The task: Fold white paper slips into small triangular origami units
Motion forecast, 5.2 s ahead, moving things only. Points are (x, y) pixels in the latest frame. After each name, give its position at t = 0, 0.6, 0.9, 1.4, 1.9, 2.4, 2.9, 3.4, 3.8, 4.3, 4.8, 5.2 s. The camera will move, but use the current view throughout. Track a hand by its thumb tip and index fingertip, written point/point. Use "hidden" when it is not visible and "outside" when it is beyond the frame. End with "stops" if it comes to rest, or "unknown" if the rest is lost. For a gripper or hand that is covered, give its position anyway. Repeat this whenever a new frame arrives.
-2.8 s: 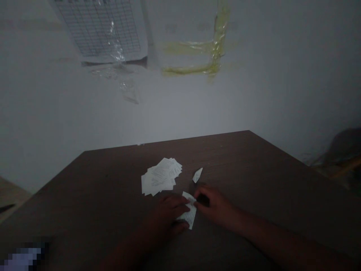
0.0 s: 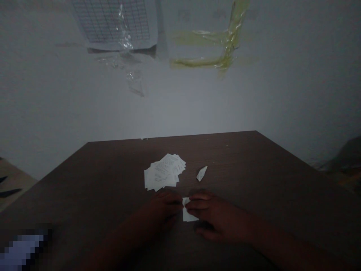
left hand: (174, 216)/(183, 220) (173, 214)/(186, 216) (172, 214)/(187, 217) (171, 215)/(186, 214) (169, 214)/(186, 213) (165, 213)/(183, 206) (169, 215)/(184, 215) (172, 217)/(187, 218) (172, 218)/(188, 217) (172, 214)/(187, 217) (170, 215)/(186, 215) (170, 216)/(186, 214)

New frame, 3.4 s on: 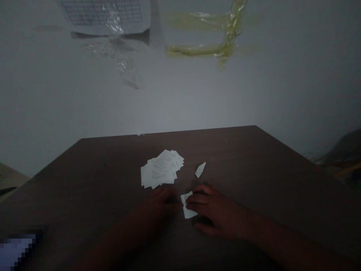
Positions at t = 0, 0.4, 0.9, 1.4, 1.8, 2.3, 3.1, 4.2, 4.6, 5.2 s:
left hand: (170, 214)/(185, 214) (170, 215)/(186, 214) (170, 211)/(185, 213) (168, 212)/(184, 212) (167, 213)/(184, 210) (174, 214)/(182, 207) (176, 210)/(183, 209) (170, 209)/(184, 209) stops
right hand: (194, 227)/(186, 217) (193, 230)/(185, 216) (193, 228)/(184, 215) (193, 228)/(183, 214) (193, 228)/(181, 212) (192, 215)/(184, 211) (194, 222)/(188, 219) (194, 225)/(184, 224) (194, 225)/(184, 222) (193, 226)/(182, 220)

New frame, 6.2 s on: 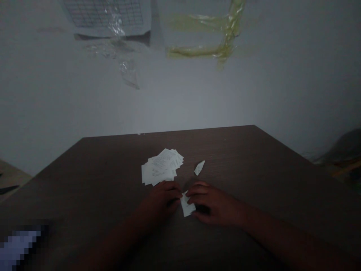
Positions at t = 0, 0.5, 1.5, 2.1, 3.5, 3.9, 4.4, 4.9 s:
left hand: (175, 203)/(182, 202) (177, 215)/(184, 202) (175, 207)/(182, 203) (175, 205)/(179, 203) (176, 205)/(184, 192) (175, 202)/(183, 191) (177, 200)/(184, 193) (180, 205)/(182, 208)

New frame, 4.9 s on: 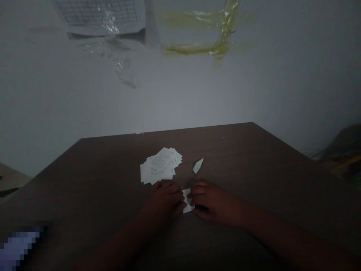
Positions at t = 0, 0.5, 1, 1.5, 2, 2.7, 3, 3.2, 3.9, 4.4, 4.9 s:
small folded white paper slip: (187, 201) (187, 200) (189, 201) (188, 201) (189, 201) (190, 200) (186, 202) (187, 202) (188, 198) (187, 204) (185, 194)
left hand: (179, 203)/(182, 206) (178, 202)/(184, 203) (179, 204)/(188, 201) (181, 205)/(188, 201) (180, 204)/(189, 202) (182, 205)/(189, 201) (184, 213)/(188, 202) (184, 211)/(187, 203) (179, 201)/(186, 200) (179, 204)/(184, 206) (168, 195)/(174, 195)
right hand: (194, 211)/(189, 211) (195, 210)/(192, 208) (197, 206)/(194, 210) (194, 208)/(190, 204) (194, 202)/(192, 199) (196, 187)/(194, 190) (194, 205)/(192, 202) (192, 210)/(189, 203) (191, 196)/(190, 201) (189, 201)/(189, 208) (192, 195)/(191, 201)

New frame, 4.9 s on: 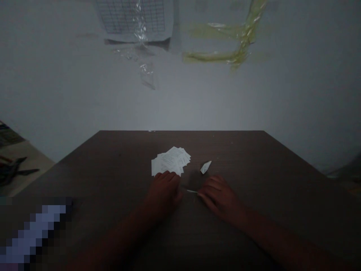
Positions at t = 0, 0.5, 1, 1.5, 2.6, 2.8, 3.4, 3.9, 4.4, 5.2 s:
small folded white paper slip: (192, 191) (193, 192) (192, 195) (191, 189) (192, 192) (192, 191) (191, 190) (193, 187) (195, 185) (196, 189)
left hand: (175, 191)/(180, 191) (184, 195)/(189, 199) (184, 197)/(187, 201) (178, 188)/(183, 190) (180, 192)/(187, 194) (184, 197)/(191, 200) (176, 190)/(182, 192) (184, 198)/(189, 202) (170, 183)/(174, 186) (186, 196)/(192, 205)
right hand: (198, 193)/(198, 198) (196, 193)/(195, 198) (196, 195)/(195, 201) (198, 190)/(197, 195) (198, 192)/(199, 199) (197, 194)/(196, 202) (200, 191)/(196, 196) (198, 197)/(195, 204) (204, 188)/(200, 192) (201, 196)/(198, 199)

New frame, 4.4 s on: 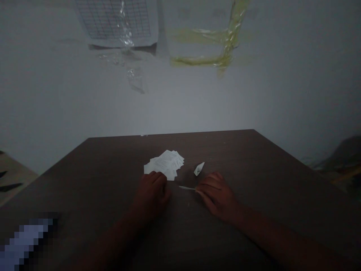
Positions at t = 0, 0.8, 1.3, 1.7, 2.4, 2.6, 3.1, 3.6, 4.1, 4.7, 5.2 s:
small folded white paper slip: (188, 188) (190, 193) (190, 195) (189, 193) (191, 198) (191, 201) (188, 203) (188, 195) (186, 195) stops
left hand: (164, 188)/(168, 191) (180, 200)/(187, 210) (180, 196)/(182, 203) (175, 195)/(181, 197) (180, 198)/(185, 201) (178, 196)/(184, 201) (182, 199)/(189, 203) (177, 208)/(183, 214) (176, 203)/(190, 210) (181, 206)/(186, 204) (176, 199)/(184, 195)
right hand: (197, 191)/(193, 195) (195, 199)/(192, 203) (197, 196)/(192, 193) (195, 193)/(193, 198) (188, 201)/(196, 208) (187, 206)/(193, 208) (190, 202)/(193, 204) (199, 199)/(191, 202) (192, 202)/(191, 207) (190, 201)/(188, 205) (191, 205)/(182, 204)

